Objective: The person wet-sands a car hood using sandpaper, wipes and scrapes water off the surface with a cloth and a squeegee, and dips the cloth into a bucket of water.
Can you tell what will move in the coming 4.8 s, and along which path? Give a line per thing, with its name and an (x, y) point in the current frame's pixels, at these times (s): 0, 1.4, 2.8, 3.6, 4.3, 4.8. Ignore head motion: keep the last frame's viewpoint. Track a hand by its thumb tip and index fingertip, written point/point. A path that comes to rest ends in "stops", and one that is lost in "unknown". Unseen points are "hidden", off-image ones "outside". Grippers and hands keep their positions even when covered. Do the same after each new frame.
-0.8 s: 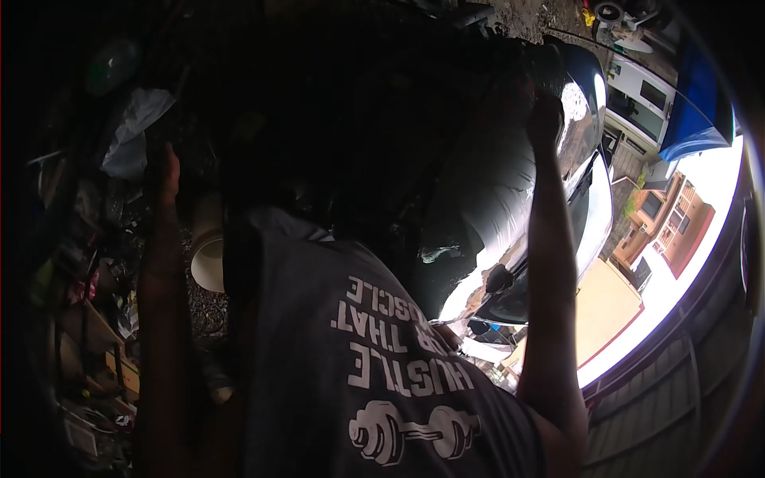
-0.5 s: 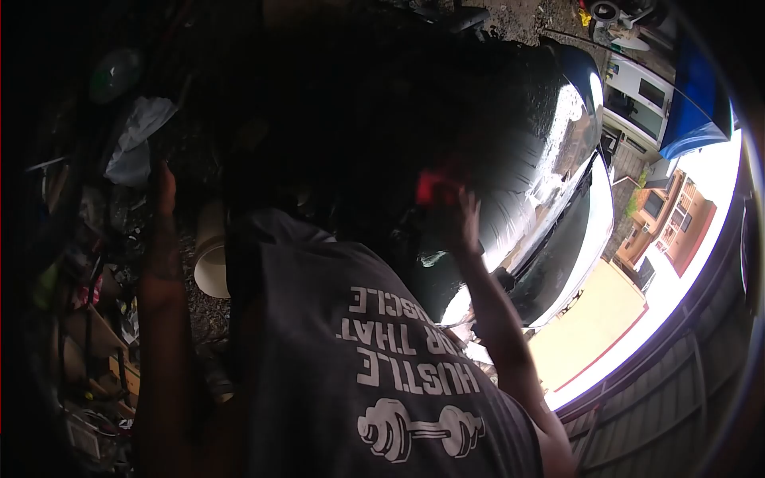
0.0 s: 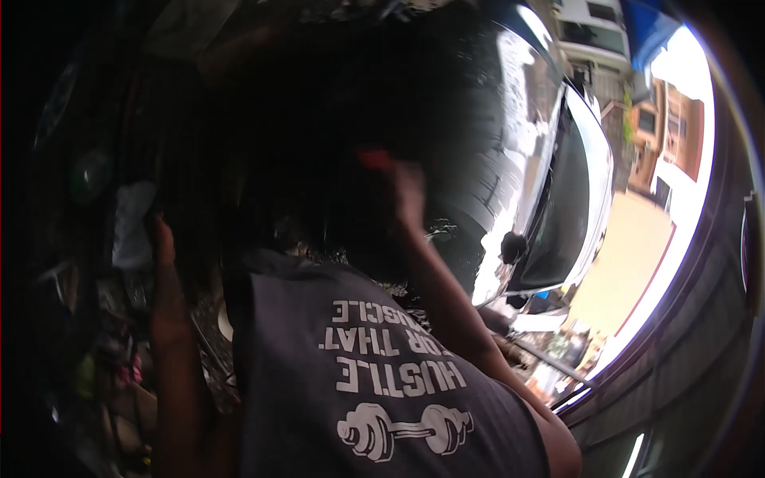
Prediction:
pink squeegee: (374, 159) (464, 252) (540, 122) stops
dark gray cloth: (513, 247) (513, 247) (523, 211) (528, 221) stops
small dark sandpaper piece: hidden (451, 206) (492, 235) (498, 231) (503, 227) hidden
left hand: (157, 211)/(148, 205) (457, 213)/(471, 193) (491, 241)/(503, 224) (510, 221)/(518, 206) (506, 227)/(514, 212) (517, 199)/(524, 185)
right hand: (386, 184)/(381, 172) (490, 275)/(487, 263) (524, 219)/(530, 217) (529, 228)/(534, 227) stops

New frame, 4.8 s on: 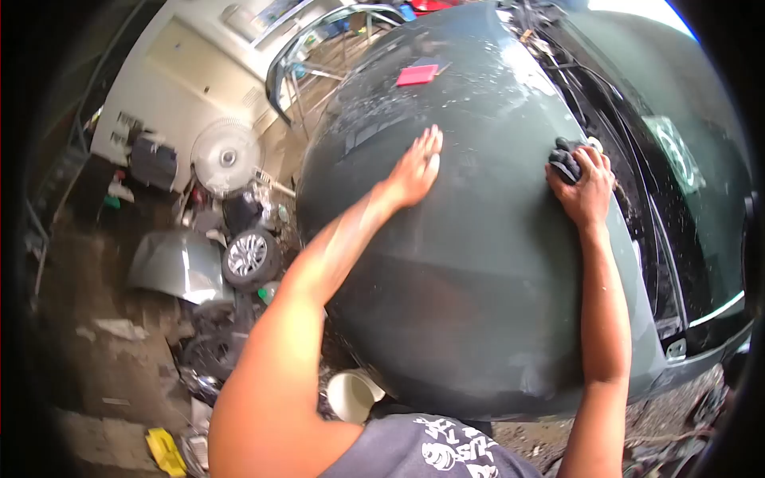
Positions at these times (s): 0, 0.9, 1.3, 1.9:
dark gray cloth: (565, 161) (264, 364) (331, 396) (367, 393)
left hand: (436, 159)/(441, 134) (343, 441)/(350, 442) (387, 394)/(400, 393) (408, 402)/(417, 398)
right hand: (553, 170)/(571, 155) (299, 355)/(300, 337) (341, 393)/(341, 388) (375, 402)/(380, 400)

